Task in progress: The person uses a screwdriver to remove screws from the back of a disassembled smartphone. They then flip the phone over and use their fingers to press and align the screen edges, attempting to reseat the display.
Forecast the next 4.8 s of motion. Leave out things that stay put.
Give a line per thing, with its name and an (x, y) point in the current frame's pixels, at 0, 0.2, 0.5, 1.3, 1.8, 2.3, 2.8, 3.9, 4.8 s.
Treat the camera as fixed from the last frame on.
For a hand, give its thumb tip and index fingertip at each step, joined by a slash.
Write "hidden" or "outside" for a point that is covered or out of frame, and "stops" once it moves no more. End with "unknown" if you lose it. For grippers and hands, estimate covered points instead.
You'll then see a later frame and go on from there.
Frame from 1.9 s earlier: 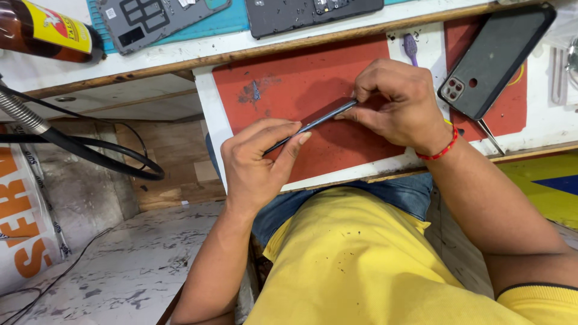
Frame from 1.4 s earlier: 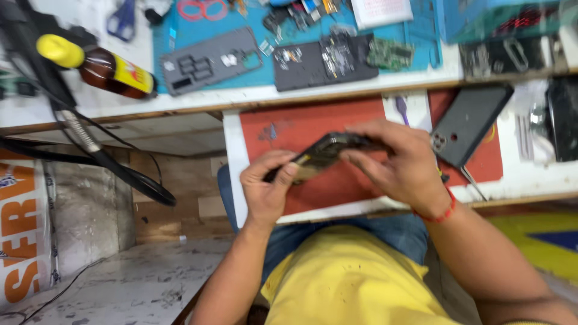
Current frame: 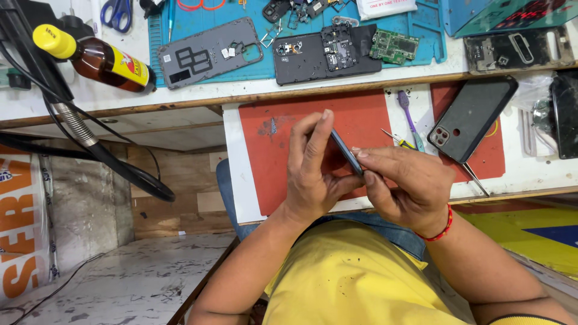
black smartphone without back cover: (341, 155) (346, 153) (353, 149) (352, 152) (311, 148) (320, 179) (311, 192) (331, 209) (317, 139)
left hand: (374, 176)/(327, 115) (378, 174)/(332, 112) (382, 167)/(333, 111) (382, 172)/(348, 110) (294, 144)/(304, 80) (279, 149)/(342, 117) (274, 160)/(333, 134) (308, 162)/(364, 169) (319, 180)/(324, 164)
right hand: (369, 167)/(364, 153) (374, 165)/(370, 151) (380, 159)/(381, 146) (388, 164)/(386, 155) (374, 168)/(378, 145) (410, 265)/(407, 259) (362, 232)/(361, 226) (368, 154)/(370, 151) (363, 179)/(365, 165)

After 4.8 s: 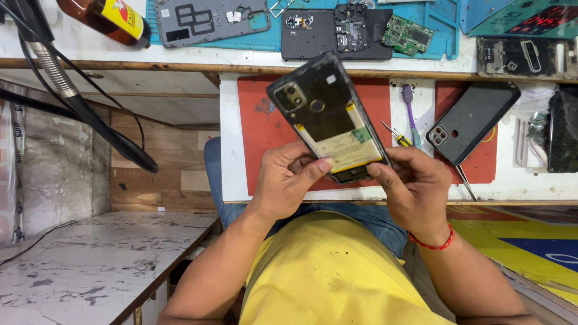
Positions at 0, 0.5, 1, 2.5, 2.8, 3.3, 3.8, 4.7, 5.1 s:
black smartphone without back cover: (329, 119) (328, 159) (338, 165) (356, 168) (358, 168) (359, 173) (353, 165) (349, 166) (362, 161)
left hand: (326, 162)/(333, 147) (304, 207)/(321, 151) (326, 188)/(331, 159) (351, 223)/(353, 166) (343, 228)/(371, 153) (341, 229)/(378, 146) (339, 223)/(373, 145) (336, 222)/(368, 145) (357, 217)/(369, 141)
right hand: (371, 167)/(374, 152) (378, 149)/(377, 139) (377, 154)/(384, 147) (372, 170)/(378, 170) (384, 161)/(393, 162) (381, 168)/(395, 165) (382, 164)/(395, 164) (379, 169)/(391, 170) (389, 159)/(408, 155)

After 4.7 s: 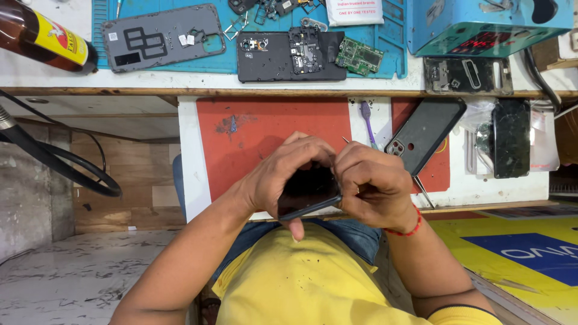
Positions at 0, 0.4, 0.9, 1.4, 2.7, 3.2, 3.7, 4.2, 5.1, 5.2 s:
black smartphone without back cover: (310, 190) (322, 183) (329, 171) (332, 157) (321, 166) (328, 150) (305, 169) (302, 169) (275, 149) (276, 151)
left hand: (299, 248)/(328, 167) (318, 242)/(330, 162) (327, 218)/(340, 157) (320, 179)/(343, 143) (314, 186)/(316, 150) (318, 158)/(319, 138) (312, 147)/(312, 143) (316, 149)/(308, 153) (289, 156)/(262, 123) (292, 158)/(262, 125)
right hand: (339, 190)/(349, 192) (348, 180)/(363, 177) (348, 176)/(363, 164) (357, 164)/(367, 153) (334, 177)/(351, 168) (338, 157)/(358, 138) (335, 148)/(343, 138) (331, 150)/(335, 141) (314, 181)/(304, 170) (311, 181)/(304, 169)

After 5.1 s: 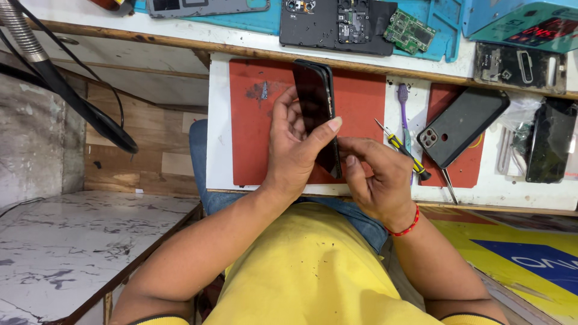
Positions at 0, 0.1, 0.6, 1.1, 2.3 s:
left hand: (333, 123)/(307, 88) (337, 126)/(307, 89) (347, 130)/(309, 93) (351, 132)/(312, 94) (336, 129)/(311, 80)
right hand: (353, 155)/(345, 141) (350, 153)/(346, 140) (352, 150)/(353, 128) (354, 138)/(358, 124) (349, 144)/(353, 127)

